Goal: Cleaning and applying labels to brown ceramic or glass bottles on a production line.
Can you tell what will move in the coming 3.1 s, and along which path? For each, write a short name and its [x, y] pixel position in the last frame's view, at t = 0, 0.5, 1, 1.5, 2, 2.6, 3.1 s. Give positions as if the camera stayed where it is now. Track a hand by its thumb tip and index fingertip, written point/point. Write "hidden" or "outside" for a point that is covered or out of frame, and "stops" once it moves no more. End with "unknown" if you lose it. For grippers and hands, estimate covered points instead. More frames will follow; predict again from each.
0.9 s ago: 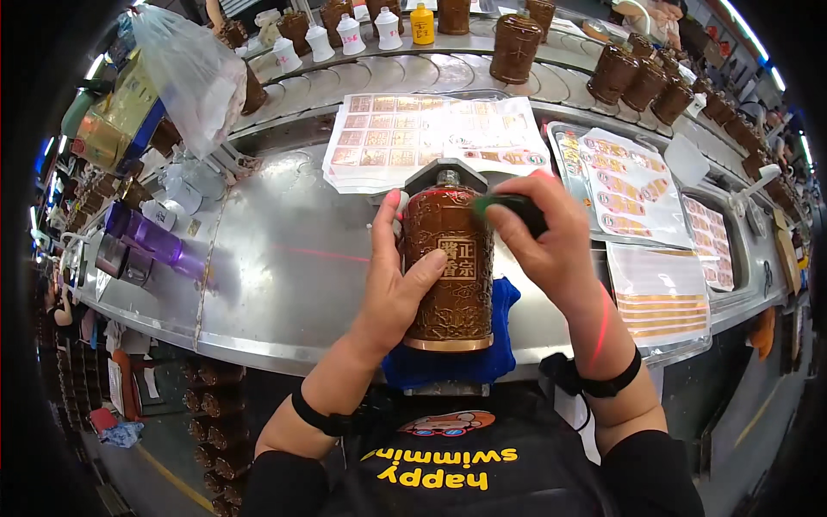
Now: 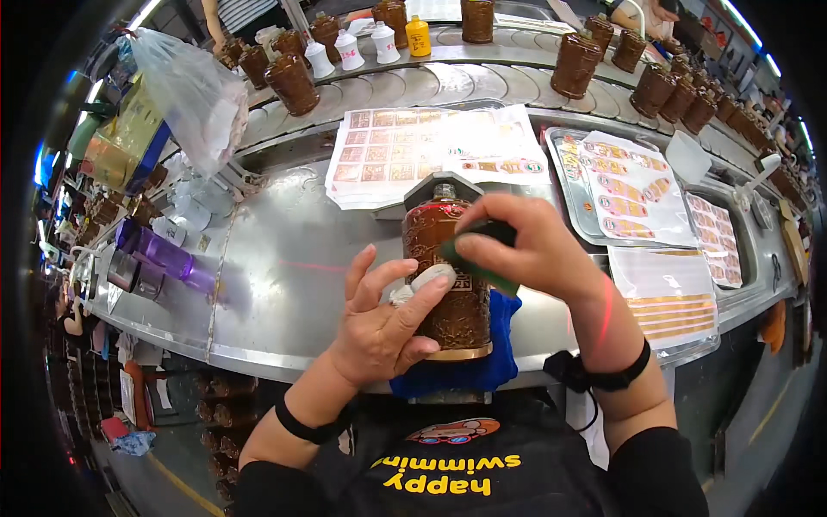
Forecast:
green plastic squeegee: [481, 251] [529, 259] [470, 307] [521, 256] [473, 280] [487, 279] [533, 296]
small white wiping cloth: [426, 280] [449, 259] [403, 293] [463, 275] [398, 291] [420, 259] [419, 301]
left hand: [445, 346]/[446, 278] [461, 333]/[474, 258] [416, 340]/[414, 282] [471, 341]/[483, 279] [391, 326]/[394, 282] [415, 299]/[415, 248] [423, 343]/[430, 295]
right hand: [472, 230]/[477, 217] [524, 243]/[529, 233] [470, 294]/[469, 278] [510, 240]/[510, 228] [457, 288]/[458, 269] [482, 285]/[487, 267] [541, 268]/[534, 269]

